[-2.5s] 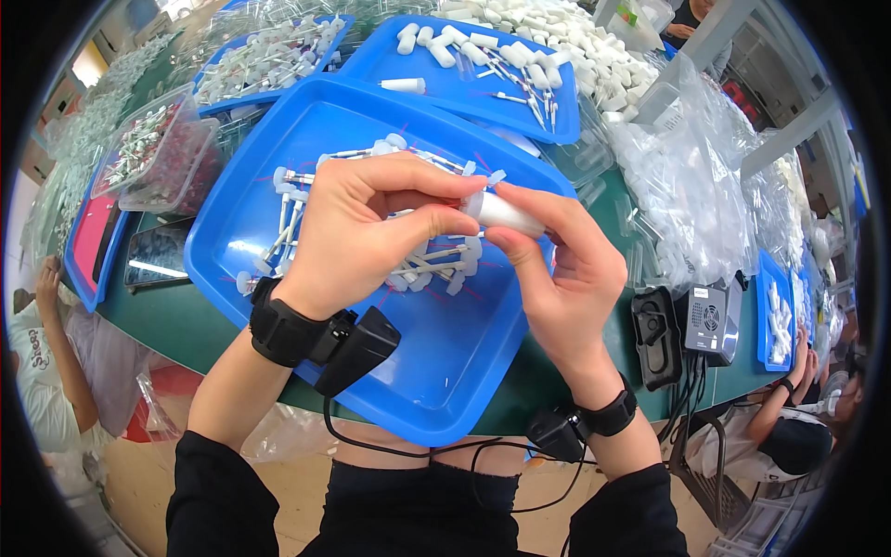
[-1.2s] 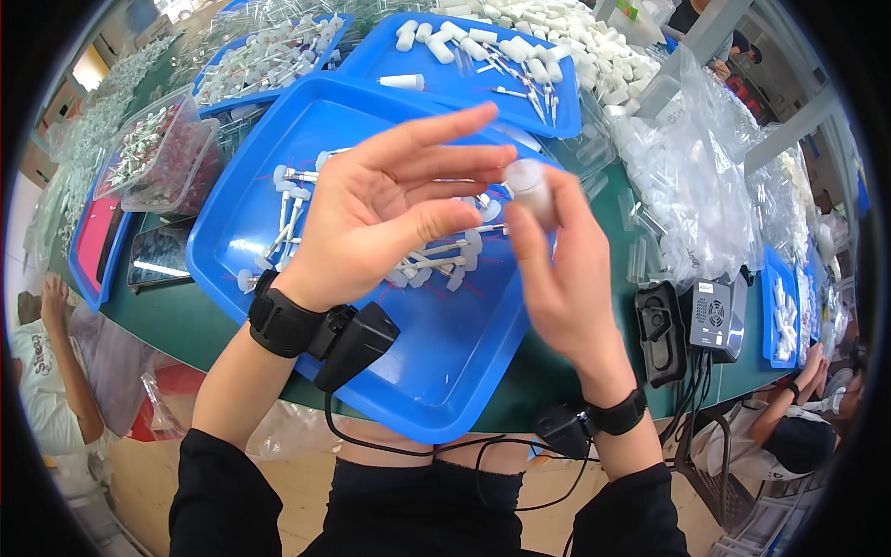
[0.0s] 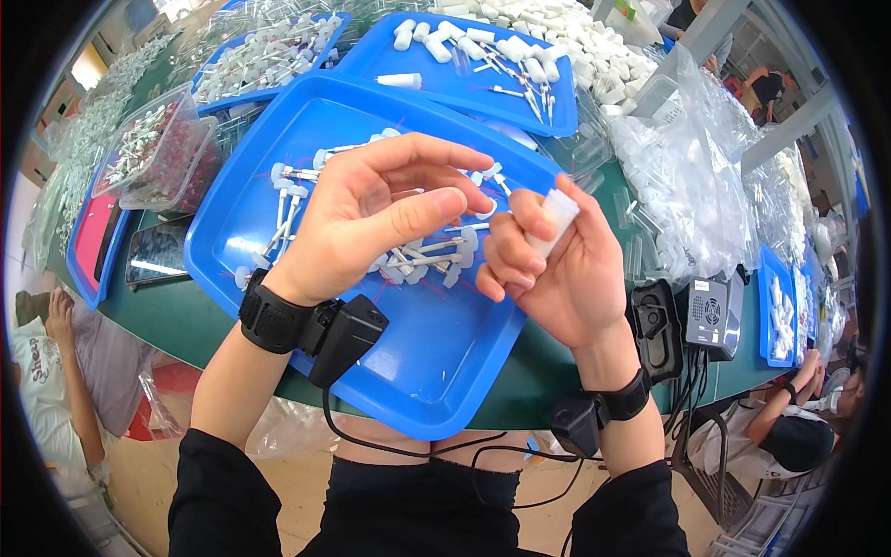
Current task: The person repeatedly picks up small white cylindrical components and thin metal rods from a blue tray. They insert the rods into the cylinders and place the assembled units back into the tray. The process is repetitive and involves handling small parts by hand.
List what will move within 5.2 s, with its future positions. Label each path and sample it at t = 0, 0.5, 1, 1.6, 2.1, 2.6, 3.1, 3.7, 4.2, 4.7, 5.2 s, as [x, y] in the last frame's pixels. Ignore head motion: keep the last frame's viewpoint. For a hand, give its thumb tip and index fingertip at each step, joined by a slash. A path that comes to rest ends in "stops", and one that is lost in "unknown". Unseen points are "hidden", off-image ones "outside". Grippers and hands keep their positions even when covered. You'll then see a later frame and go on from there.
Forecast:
assembled white cylinder in clear tube with cap: [553, 223] [560, 233] [469, 240] [480, 167] [160, 390] hidden hidden hidden hidden hidden hidden
thin rod with translucent round cap: hidden hidden hidden hidden hidden [454, 256] [441, 247] [391, 115] [422, 141] [431, 143] [443, 179]
white cylinder: hidden hidden hidden hidden hidden hidden hidden hidden hidden [538, 161] [515, 198]
left hand: [459, 200]/[481, 163] [455, 206]/[485, 170] [471, 229]/[487, 190] [443, 165]/[461, 108] [145, 403]/[127, 373] [259, 388]/[254, 377] [355, 277]/[324, 148] [390, 134]/[412, 135] [405, 148]/[425, 139] [416, 163]/[428, 126] [428, 194]/[445, 159]
right hand: [581, 174]/[557, 239] [575, 183]/[570, 251] [546, 190]/[430, 221] [541, 215]/[523, 189] [561, 188]/[519, 198] [465, 265]/[459, 249] [462, 255]/[470, 239] [547, 71]/[548, 70] [534, 73]/[556, 68] [537, 180]/[526, 144] [521, 201]/[497, 196]

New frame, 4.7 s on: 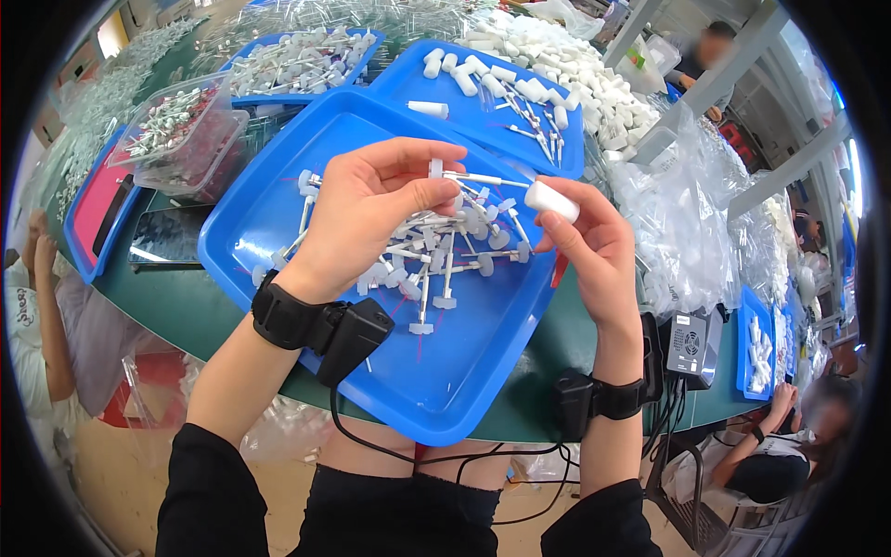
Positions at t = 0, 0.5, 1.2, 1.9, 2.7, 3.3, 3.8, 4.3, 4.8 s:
thin rod with translucent round cap: [464, 175] [471, 209] [477, 220] [457, 195] [443, 192] [452, 225] [480, 220] stops
white cylinder: [551, 202] [528, 232] [511, 234] [492, 205] [475, 204] [482, 241] [510, 233] stops
clear plastic tube: hidden hidden hidden hidden [544, 230] [509, 255] [520, 237] [513, 233] [508, 235]
left hand: [450, 192]/[462, 160] [457, 220]/[475, 191] [468, 236]/[472, 209] [467, 205]/[487, 187] [466, 209]/[472, 187] [469, 232]/[474, 221] [464, 238]/[476, 208] stops
right hand: [549, 218]/[542, 185] [535, 235]/[512, 228] [507, 255]/[515, 223] [576, 225]/[589, 219] [526, 240]/[536, 210] [490, 259]/[505, 227] [496, 249]/[505, 211] [504, 243]/[511, 219] [495, 244]/[502, 218]

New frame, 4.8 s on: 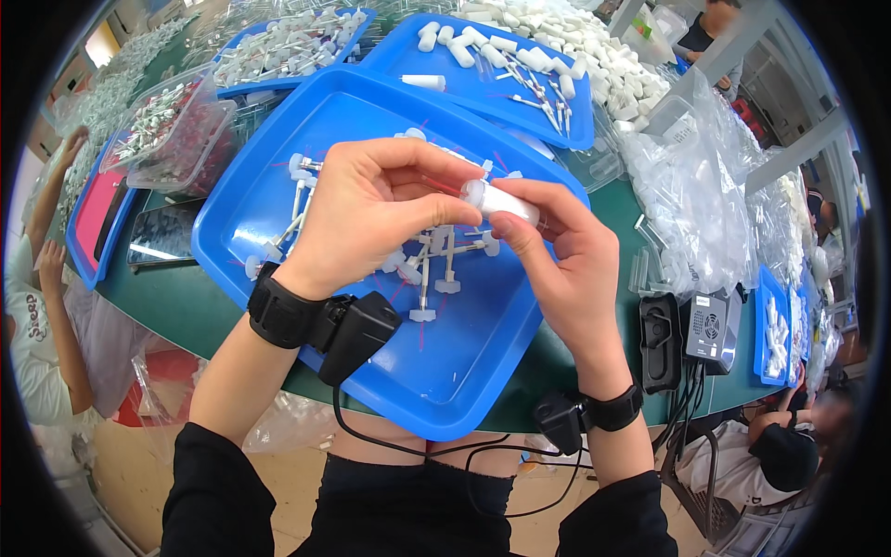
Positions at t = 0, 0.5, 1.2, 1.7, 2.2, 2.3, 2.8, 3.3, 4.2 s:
thin rod with translucent round cap: [475, 194] [473, 196] [480, 204] [481, 196] [555, 207] [561, 211] [557, 225] [553, 221] [524, 242]
white cylinder: [510, 206] [505, 211] [513, 215] [516, 212] [547, 233] [552, 233] [546, 241] [541, 237] [510, 273]
clear plastic tube: [514, 209] [508, 212] [516, 217] [519, 213] [547, 236] [550, 236] [545, 244] [539, 240] [506, 279]
left hand: [462, 216]/[474, 177] [453, 209]/[477, 177] [455, 217]/[479, 181] [460, 222]/[483, 158] [479, 221]/[488, 132] [480, 222]/[493, 144] [478, 218]/[491, 159] [474, 226]/[496, 175] [500, 291]/[514, 226]
right hand: [499, 220]/[506, 191] [496, 219]/[509, 185] [504, 222]/[518, 195] [497, 217]/[515, 181] [573, 176]/[548, 242] [579, 182]/[551, 242] [575, 171]/[551, 250] [586, 168]/[553, 250] [643, 179]/[437, 227]

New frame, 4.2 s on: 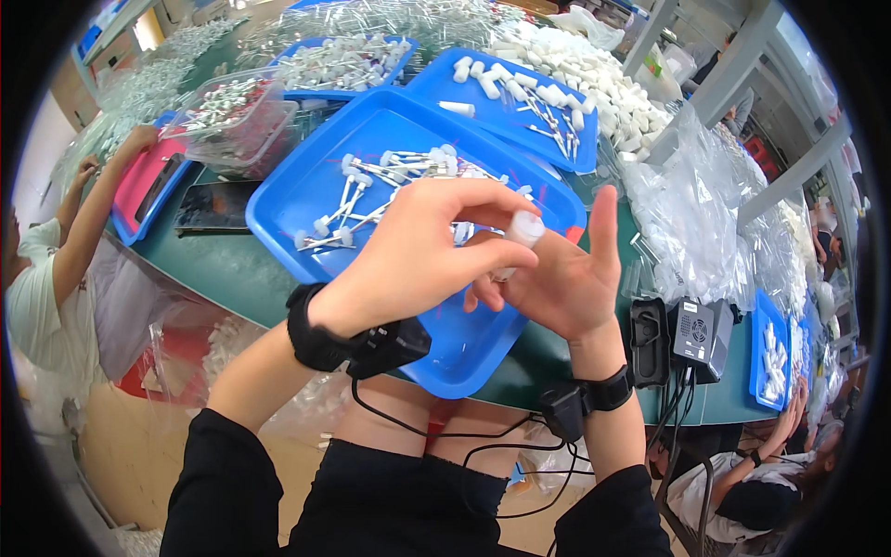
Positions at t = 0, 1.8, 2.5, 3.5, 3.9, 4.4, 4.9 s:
thin rod with translucent round cap: hidden hidden [505, 172] [507, 177] [504, 179] [510, 192] [510, 196]
left hand: [507, 258]/[520, 215] [410, 240]/[426, 223] [479, 171]/[492, 148] [482, 179]/[489, 154] [483, 187]/[488, 158] [492, 197]/[496, 175] [489, 203]/[494, 181]
right hand: [620, 186]/[465, 208] [585, 250]/[592, 246] [578, 110]/[588, 107] [591, 209]/[596, 204] [593, 212]/[601, 212] [563, 227]/[597, 222] [562, 237]/[596, 257]

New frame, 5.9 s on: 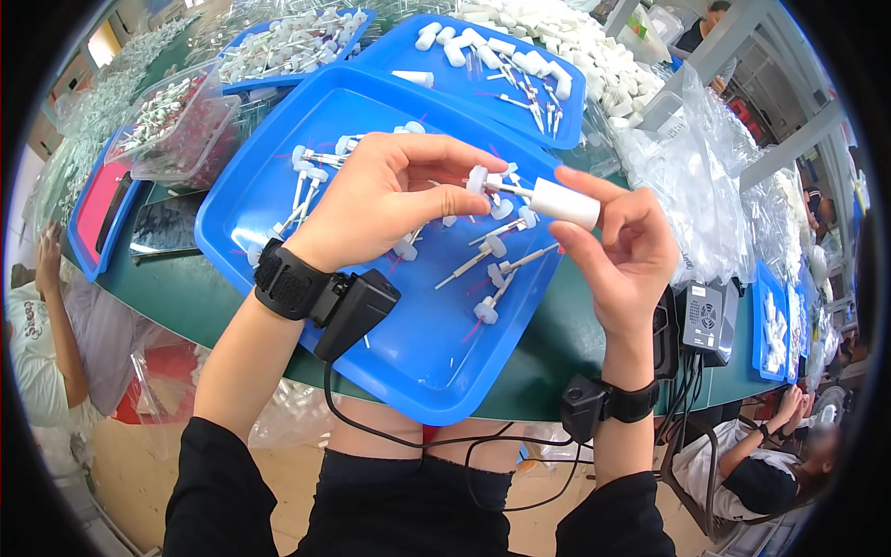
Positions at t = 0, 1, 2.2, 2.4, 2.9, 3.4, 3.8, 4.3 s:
thin rod with translucent round cap: [496, 184] [492, 205] [454, 185] [456, 187] [456, 210] [504, 187] [486, 222] [495, 212]
white cylinder: [565, 203] [535, 210] [494, 190] [496, 191] [495, 221] [542, 198] [526, 224] [531, 227]
clear plastic tube: hidden hidden [559, 210] [561, 213] [557, 235] [579, 210] [560, 229] [550, 234]
left hand: [475, 206]/[497, 170] [472, 225]/[504, 185] [482, 209]/[479, 179] [483, 210]/[480, 180] [480, 233]/[484, 208] [472, 187]/[496, 166] [465, 225]/[477, 201] [481, 224]/[497, 189]
right hand: [561, 225]/[607, 235] [555, 226]/[602, 239] [534, 222]/[559, 201] [534, 227]/[560, 204] [519, 249]/[543, 213] [549, 228]/[569, 198] [530, 251]/[552, 210] [517, 249]/[544, 213]

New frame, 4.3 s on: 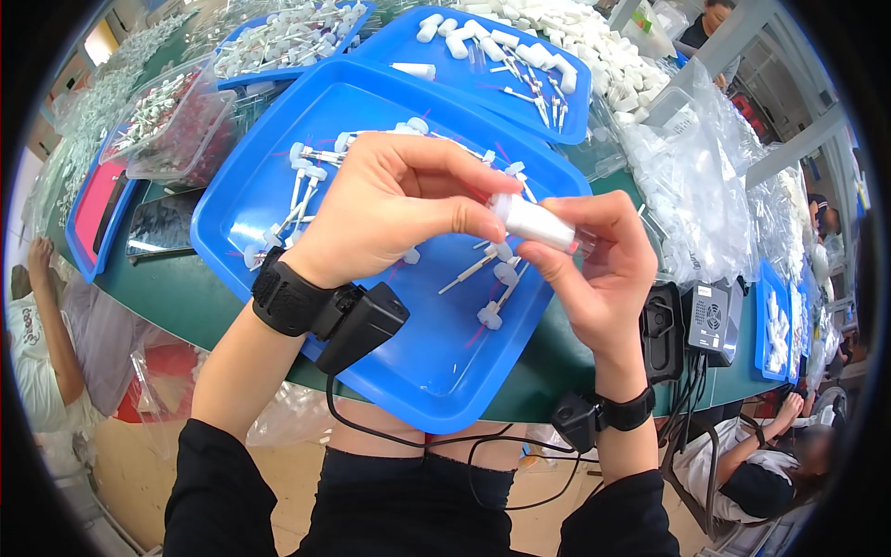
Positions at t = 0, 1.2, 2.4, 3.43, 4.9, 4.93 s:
thin rod with translucent round cap: [501, 210] [494, 229] [513, 212] [511, 220] [533, 207] [533, 207]
white cylinder: [539, 226] [536, 242] [551, 236] [554, 239] [565, 232] [565, 232]
left hand: [487, 223]/[504, 186] [481, 190]/[497, 184] [488, 224]/[509, 183] [483, 227]/[510, 203] [500, 221]/[540, 186] [500, 220]/[541, 185]
right hand: [524, 249]/[552, 211] [505, 265]/[541, 227] [520, 238]/[551, 206] [522, 250]/[557, 212] [540, 233]/[571, 210] [540, 233]/[570, 211]

